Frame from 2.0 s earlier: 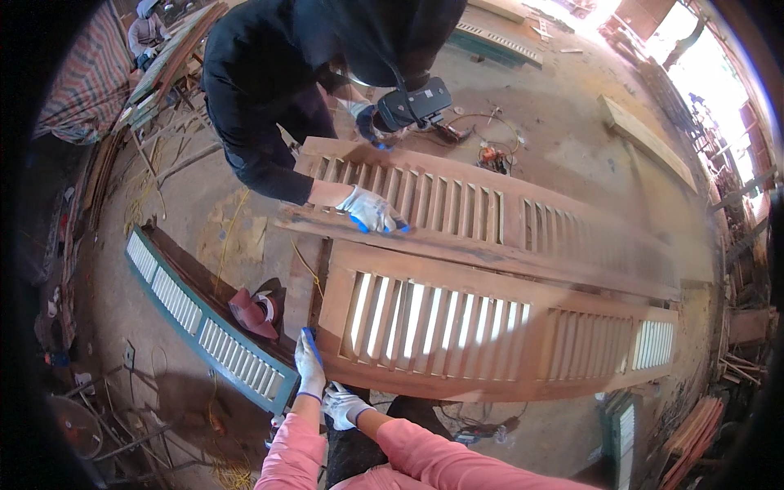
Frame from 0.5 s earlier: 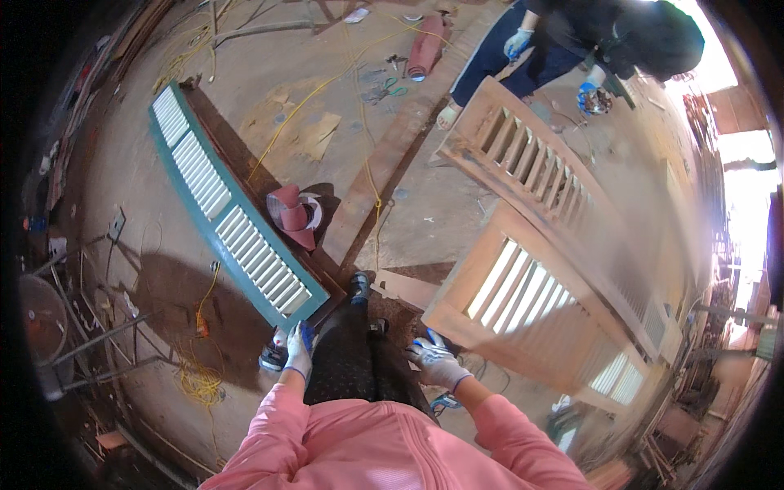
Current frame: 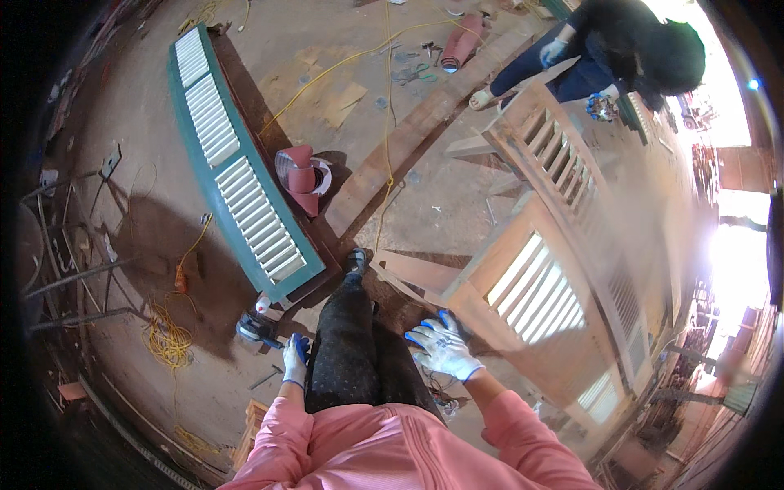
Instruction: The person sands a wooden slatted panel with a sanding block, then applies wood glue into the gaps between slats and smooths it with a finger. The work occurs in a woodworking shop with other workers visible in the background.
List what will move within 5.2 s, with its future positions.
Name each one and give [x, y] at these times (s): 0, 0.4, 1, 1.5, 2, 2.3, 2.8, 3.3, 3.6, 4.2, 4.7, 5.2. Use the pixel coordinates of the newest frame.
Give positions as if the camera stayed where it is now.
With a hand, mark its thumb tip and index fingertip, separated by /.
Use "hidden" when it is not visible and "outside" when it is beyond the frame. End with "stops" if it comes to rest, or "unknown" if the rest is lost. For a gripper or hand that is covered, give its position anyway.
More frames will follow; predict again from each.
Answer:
small flat metal scraper blade: hidden hidden hidden hidden hidden hidden hidden [602, 238] [602, 238] [573, 267] [558, 309] [476, 239]
left hand: [293, 331]/[300, 332] [291, 333]/[296, 334] [316, 247]/[318, 250] [478, 223]/[472, 222] [480, 233]/[479, 227] [460, 237]/[456, 226] [434, 332]/[435, 330] [482, 300]/[482, 296] [467, 293]/[464, 288] [529, 280]/[524, 271] [557, 295]/[549, 293] [451, 306]/[423, 288]
right hand: [416, 357]/[411, 337] [413, 355]/[409, 335] [444, 355]/[447, 350] [375, 418]/[364, 419] [475, 414]/[478, 412] [580, 349]/[582, 343] [607, 313]/[600, 315] [628, 272]/[629, 259] [562, 255]/[564, 247] [570, 280]/[566, 275] [560, 318]/[545, 318] [496, 249]/[479, 233]

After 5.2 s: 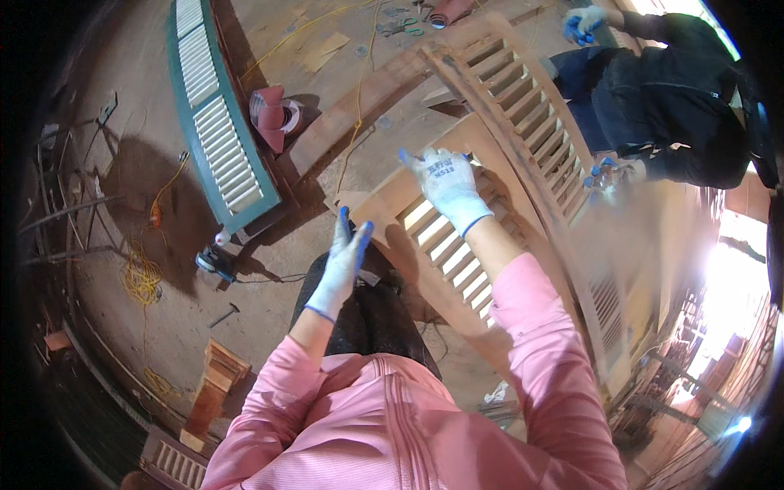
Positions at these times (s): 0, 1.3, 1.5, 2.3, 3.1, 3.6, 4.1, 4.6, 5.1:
small flat metal scraper blade: [402, 158] [436, 162] [438, 148] [534, 215] [588, 235] [575, 220] [563, 207] [575, 219] [579, 241]
left hand: [364, 225]/[344, 208] [374, 223]/[345, 204] [375, 224]/[345, 205] [514, 184]/[516, 183] [408, 128]/[397, 119] [395, 130]/[385, 122] [401, 131]/[391, 124] [403, 126]/[394, 122] [401, 123]/[394, 115]
right hand: [424, 171]/[407, 153] [432, 156]/[442, 169] [433, 141]/[438, 156] [547, 232]/[524, 230] [588, 250]/[590, 246] [561, 206]/[560, 211] [572, 207]/[567, 210] [585, 227]/[577, 228] [584, 255]/[577, 246]

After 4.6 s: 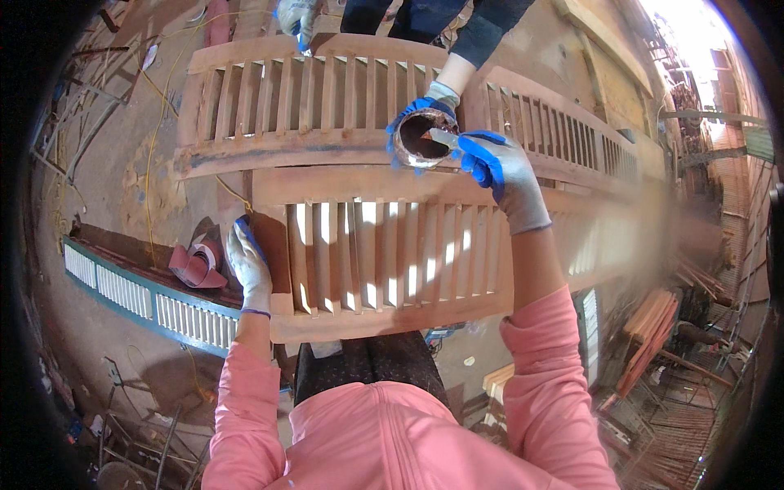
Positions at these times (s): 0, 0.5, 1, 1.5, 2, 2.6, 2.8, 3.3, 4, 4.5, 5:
small flat metal scraper blade: [446, 138] [467, 163] [485, 219] [450, 206] [417, 191] [405, 197] [411, 196] [407, 196] [412, 196] stops
left hand: [240, 226]/[239, 220] [235, 228]/[231, 218] [275, 280]/[267, 262] [338, 279]/[335, 260] stops
right hand: [463, 138]/[458, 143] [485, 174]/[472, 168] [496, 230]/[488, 219] [459, 218]/[458, 206] [435, 202]/[425, 190] [421, 206]/[413, 193] [425, 206]/[417, 192] stops

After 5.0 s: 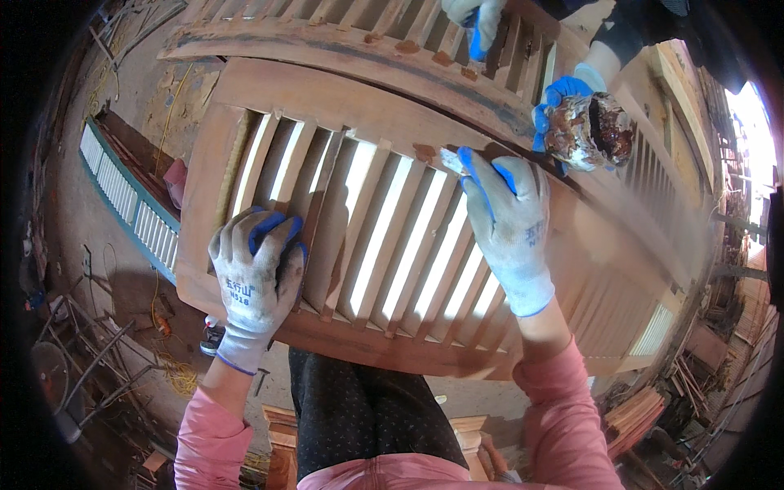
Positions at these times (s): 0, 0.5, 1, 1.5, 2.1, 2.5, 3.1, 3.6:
small flat metal scraper blade: [453, 162] [441, 167] [404, 146] [394, 148] [406, 153] [396, 146] [475, 186] [459, 181]
right hand: [466, 186]/[464, 155] [459, 192]/[460, 160] [419, 168]/[418, 137] [419, 170]/[415, 139] [428, 175]/[426, 145] [421, 166]/[416, 139] [485, 212]/[494, 186] [472, 207]/[479, 180]

